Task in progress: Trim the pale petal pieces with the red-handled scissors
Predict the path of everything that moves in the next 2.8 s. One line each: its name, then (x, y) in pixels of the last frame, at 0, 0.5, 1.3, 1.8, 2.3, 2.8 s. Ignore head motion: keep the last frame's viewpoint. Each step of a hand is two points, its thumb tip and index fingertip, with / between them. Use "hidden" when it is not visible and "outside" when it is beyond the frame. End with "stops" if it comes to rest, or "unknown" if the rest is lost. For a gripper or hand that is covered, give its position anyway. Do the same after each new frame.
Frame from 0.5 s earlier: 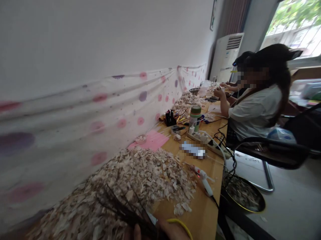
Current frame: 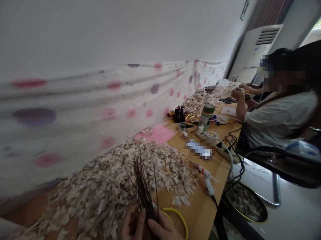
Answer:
bundle of dark twigs: (146, 195) (147, 198) (147, 202) (149, 199) (149, 195) (146, 196)
single dark twig: hidden hidden hidden hidden (136, 215) (130, 227)
left hand: (141, 208)/(141, 205) (141, 205)/(139, 202) (126, 191)/(125, 187) (123, 198)/(123, 196) (117, 206)/(119, 203) (117, 206)/(112, 219)
right hand: (150, 224)/(140, 208) (147, 223)/(141, 205) (146, 232)/(144, 212) (151, 228)/(150, 218) (158, 226)/(157, 213) (159, 229)/(158, 215)

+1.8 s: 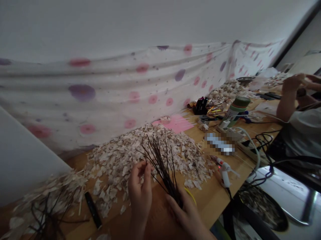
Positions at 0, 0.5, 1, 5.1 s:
single dark twig: hidden (156, 181) (152, 187) hidden
left hand: (148, 164)/(147, 164) (144, 169)/(145, 168) (144, 169)/(139, 177) (130, 225)/(135, 220)
right hand: (167, 194)/(166, 188) (173, 195)/(173, 185) (174, 197)/(173, 187) unknown

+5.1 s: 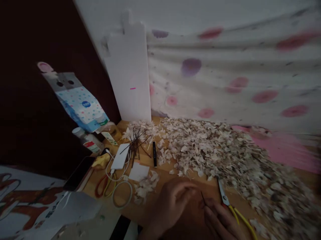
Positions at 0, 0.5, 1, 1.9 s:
single dark twig: hidden (205, 190) (212, 187) (260, 224)
white tape roll: (122, 194) (122, 194) (147, 193) (244, 189)
left hand: (189, 191)/(192, 192) (127, 202)/(126, 207) unknown

